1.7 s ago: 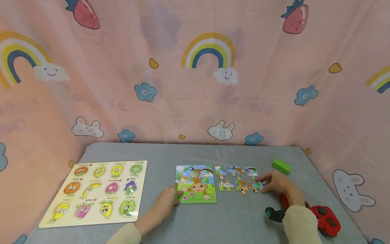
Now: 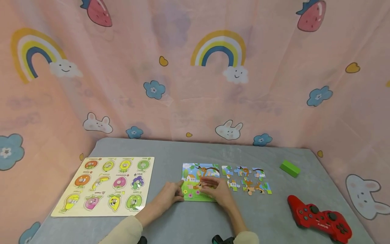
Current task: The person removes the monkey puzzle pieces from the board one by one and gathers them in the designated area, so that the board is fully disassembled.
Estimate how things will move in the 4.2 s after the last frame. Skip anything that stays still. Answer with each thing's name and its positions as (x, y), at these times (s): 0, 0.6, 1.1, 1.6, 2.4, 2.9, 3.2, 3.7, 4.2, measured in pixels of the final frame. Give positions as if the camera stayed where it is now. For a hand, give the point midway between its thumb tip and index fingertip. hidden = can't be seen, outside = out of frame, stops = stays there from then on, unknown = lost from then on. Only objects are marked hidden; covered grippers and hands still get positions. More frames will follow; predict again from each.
green flowered corner jigsaw piece: (189, 192) (189, 193) (189, 191) (214, 192) (233, 203) (232, 204) stops
green edge jigsaw piece with monkey chin: (201, 195) (201, 195) (201, 195) (201, 195) (201, 195) (201, 195) (202, 193) (201, 192) (227, 196)
right hand: (206, 183) (196, 190) (196, 190) (223, 188) (238, 202) (213, 189) (207, 192) (206, 192) (231, 195)

